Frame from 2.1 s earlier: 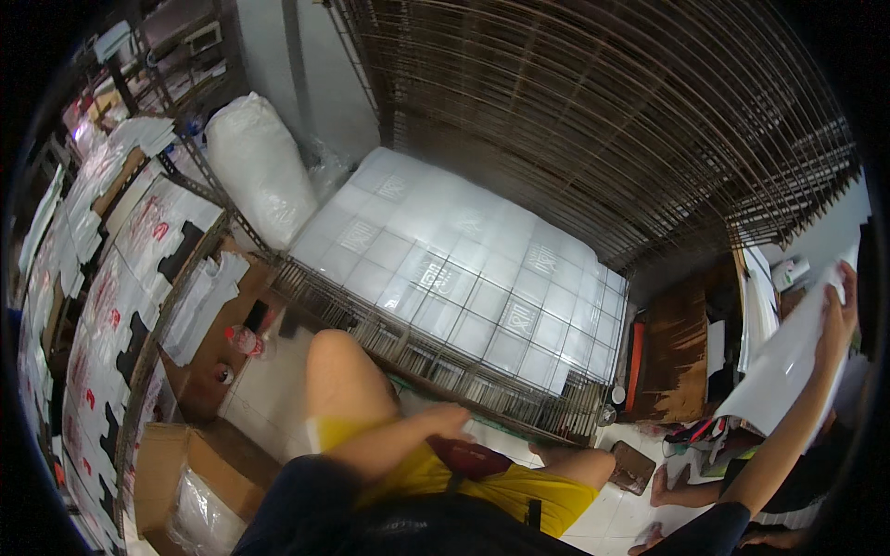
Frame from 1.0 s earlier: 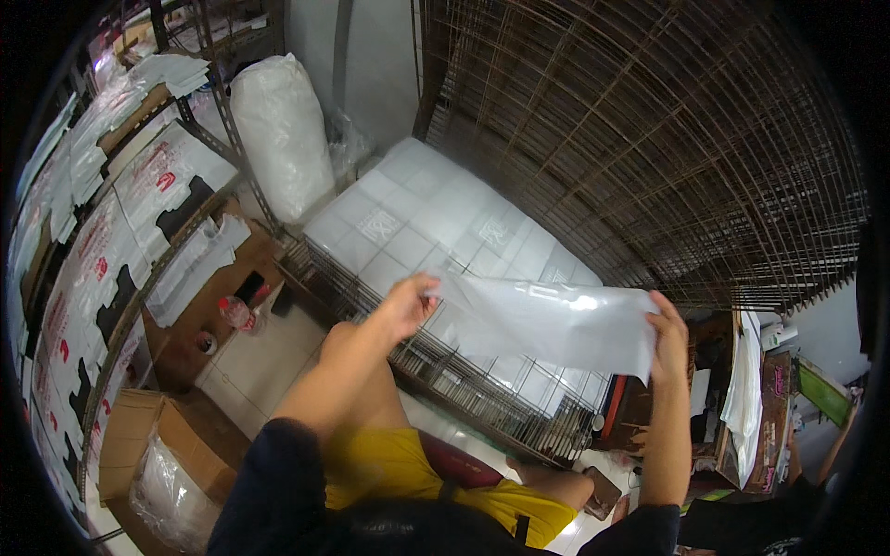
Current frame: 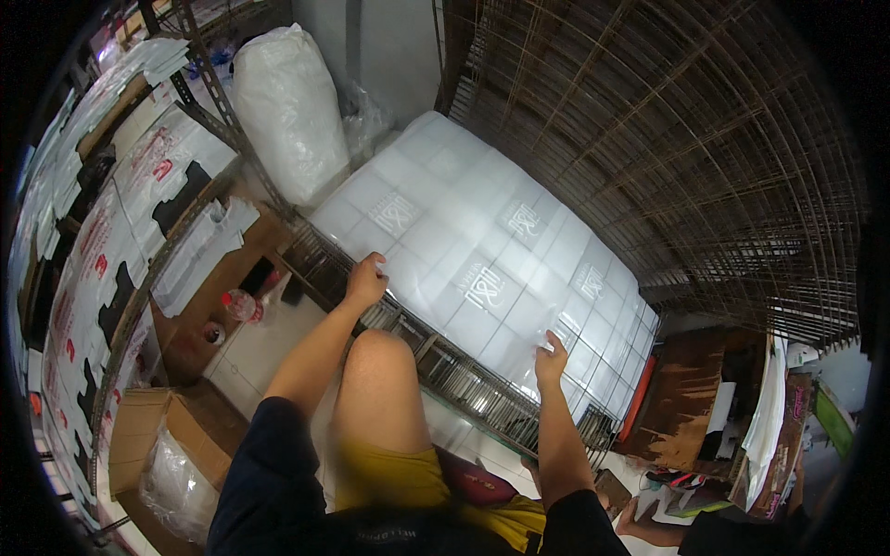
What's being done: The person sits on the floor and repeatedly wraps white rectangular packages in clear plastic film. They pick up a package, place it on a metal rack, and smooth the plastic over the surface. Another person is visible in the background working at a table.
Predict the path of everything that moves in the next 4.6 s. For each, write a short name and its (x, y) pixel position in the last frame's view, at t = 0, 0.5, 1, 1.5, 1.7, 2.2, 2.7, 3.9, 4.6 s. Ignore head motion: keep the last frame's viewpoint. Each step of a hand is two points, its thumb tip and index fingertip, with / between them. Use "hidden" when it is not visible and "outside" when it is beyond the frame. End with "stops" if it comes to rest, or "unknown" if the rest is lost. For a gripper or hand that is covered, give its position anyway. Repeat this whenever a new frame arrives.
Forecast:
left hand: (385, 279)/(382, 262) (469, 369)/(473, 323) (476, 415)/(483, 381) (473, 415)/(481, 381) (472, 414)/(479, 381) (471, 409)/(473, 377) (462, 428)/(470, 392) (460, 455)/(459, 425) (458, 453)/(458, 424)
right hand: (539, 348)/(548, 331) (534, 345)/(545, 329) (534, 346)/(543, 329) (530, 345)/(539, 328) (529, 345)/(537, 329) (588, 367)/(603, 355) (707, 462)/(735, 455) (697, 458)/(716, 457) (719, 451)/(737, 455)

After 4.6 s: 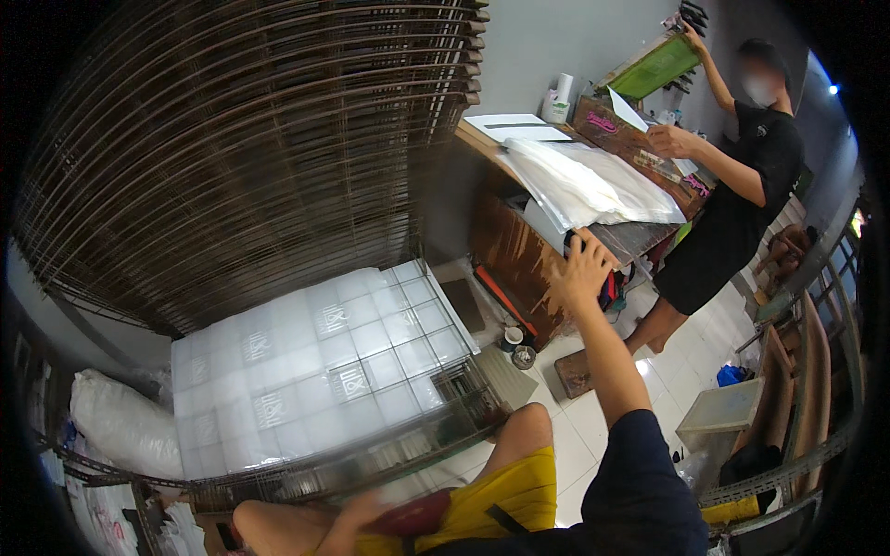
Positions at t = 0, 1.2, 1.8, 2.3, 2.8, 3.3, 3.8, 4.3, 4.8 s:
translucent printed plastic bag: (637, 120) (633, 181) (557, 367) (428, 397) (346, 350) (369, 382) (362, 380) stops
left hand: (397, 508)/(383, 490) (414, 487)/(407, 474) (424, 436)/(496, 439) (359, 455)/(358, 441) (286, 414)/(274, 403) (320, 441)/(316, 439) stops
right hand: (558, 261)/(579, 238) (654, 144)/(651, 129) (647, 192)/(635, 181) (495, 274)/(482, 252) (454, 296)/(444, 285) (449, 356)/(443, 344) stops

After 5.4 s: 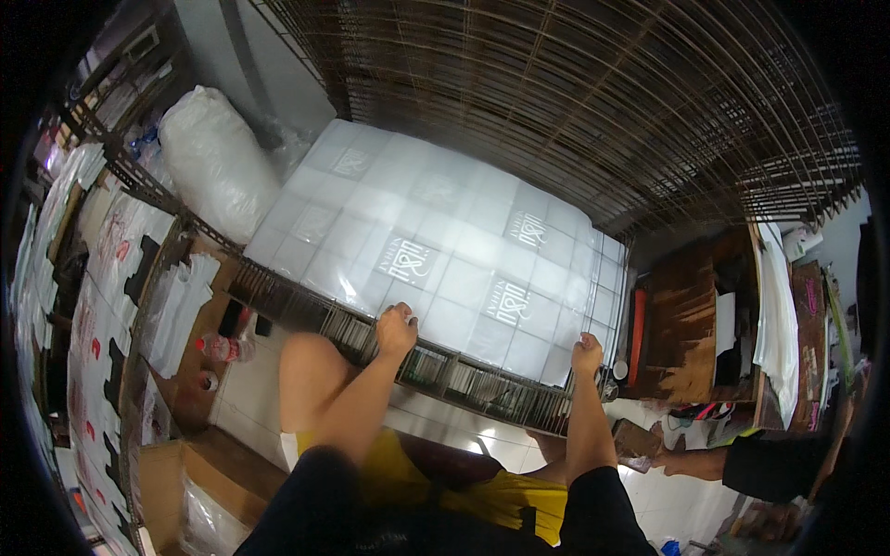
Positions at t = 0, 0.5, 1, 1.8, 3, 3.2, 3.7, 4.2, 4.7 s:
translucent printed plastic bag: hidden hidden hidden hidden hidden hidden (787, 336) (796, 355) (734, 378)
left hand: (413, 320)/(408, 314) (453, 357)/(445, 333) (441, 447)/(430, 426) (448, 432)/(432, 414) (436, 434)/(420, 413) (433, 433)/(417, 412) (430, 429)/(414, 411) (577, 411)/(576, 382) (737, 340)/(697, 244)
right hand: (580, 344)/(583, 333) (609, 417)/(619, 411) (593, 428)/(602, 428) (594, 428)/(601, 428) (666, 416)/(672, 415) (760, 388)/(772, 388) (774, 337)/(790, 324) (793, 367)/(799, 354) (751, 428)/(771, 411)

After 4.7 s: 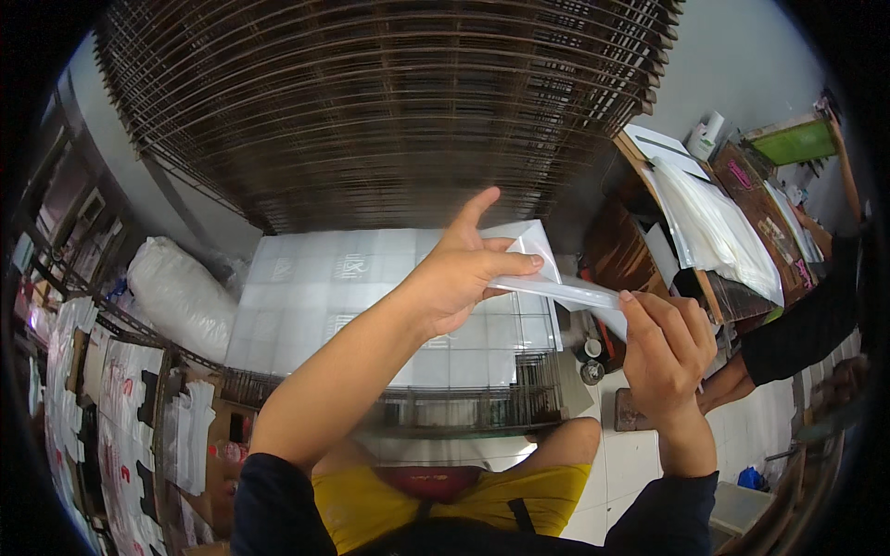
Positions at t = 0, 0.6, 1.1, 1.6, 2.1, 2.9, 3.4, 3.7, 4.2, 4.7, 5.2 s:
translucent printed plastic bag: (570, 289) (464, 373) (513, 361) (535, 234) (517, 293) (508, 293) (507, 293) (507, 293) (509, 292) stops
metal wire rack shelf: hidden hidden hidden hidden hidden hidden hidden hidden hidden (424, 131) (421, 154)
translucent printed plastic bag: hidden hidden hidden hidden hidden hidden hidden hidden hidden (699, 216) (715, 225)
left hand: (536, 257)/(491, 207) (405, 354)/(370, 290) (413, 332)/(395, 307) (472, 214)/(442, 209) (477, 334)/(473, 330) (471, 344)/(468, 335) (470, 346)/(466, 337) (449, 339)/(444, 332) (412, 342)/(405, 337) (336, 90)/(346, 97) (331, 97)/(343, 94)
right hand: (638, 325)/(634, 295) (613, 399)/(546, 397) (600, 323)/(592, 302) (625, 225)/(616, 206) (576, 345)/(577, 332) (569, 340)/(571, 332) (567, 340)/(569, 331) (567, 340)/(569, 331) (569, 338)/(574, 330) (647, 259)/(656, 246) (720, 235)/(727, 230)

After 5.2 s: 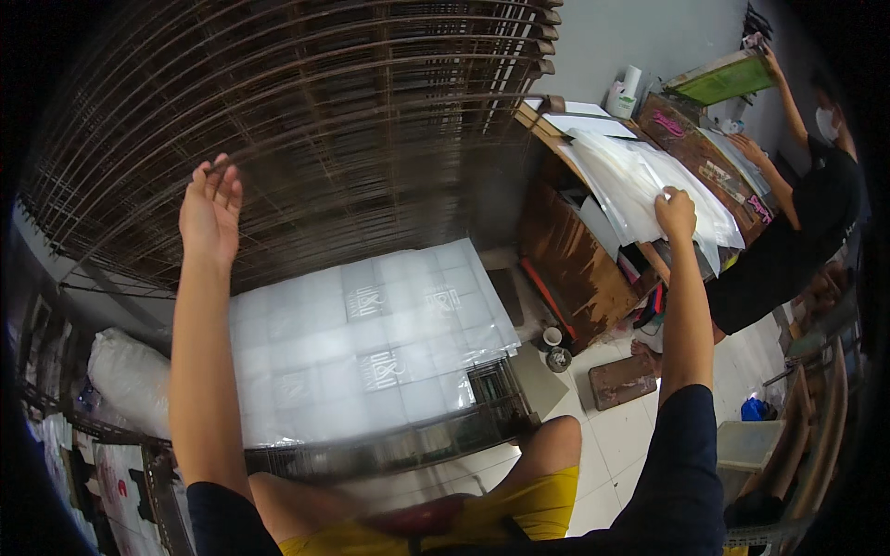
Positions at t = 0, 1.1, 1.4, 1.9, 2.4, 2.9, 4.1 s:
metal wire rack shelf: (327, 188) (336, 359) stops
translucent printed plastic bag: (654, 188) (692, 212) (285, 386) (120, 417) (167, 358) (217, 347) (219, 337)
left hand: (198, 172)/(210, 165) (373, 460)/(383, 466) (415, 479)/(405, 477) (417, 508)/(418, 501) (417, 486)/(424, 475) unknown
right hand: (661, 198)/(668, 190) (739, 60)/(713, 28) (273, 206)/(263, 153) (111, 359)/(100, 358) (222, 342)/(215, 313) (272, 343)/(272, 319) (269, 336)/(275, 313)

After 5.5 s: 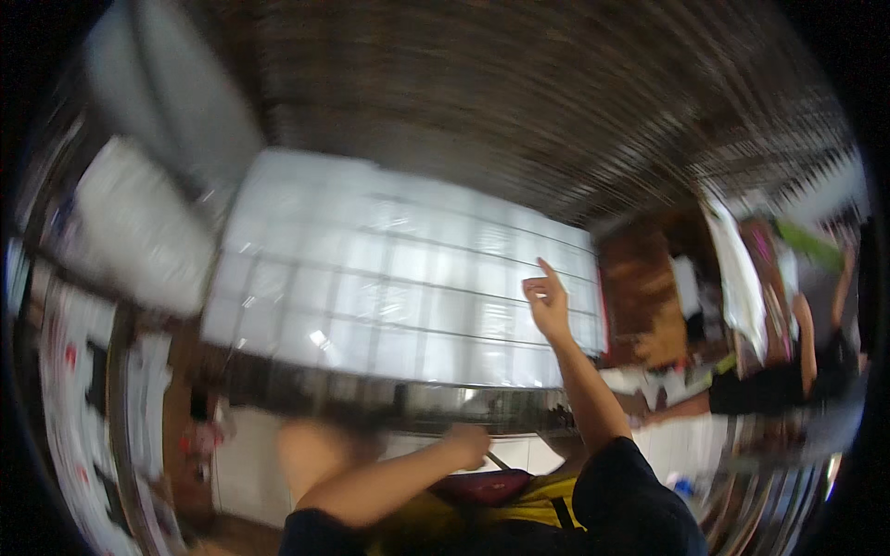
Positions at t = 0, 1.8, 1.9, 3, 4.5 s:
translucent printed plastic bag: hidden (776, 360) (776, 360) (443, 286) (388, 221)
left hand: (477, 465)/(471, 453) (512, 456)/(499, 447) (522, 450)/(510, 446) (316, 293)/(308, 282) (433, 378)/(421, 327)
right hand: (525, 286)/(538, 260) (847, 302)/(849, 261) (846, 300)/(847, 253) (577, 251)/(557, 223) (461, 267)/(465, 249)

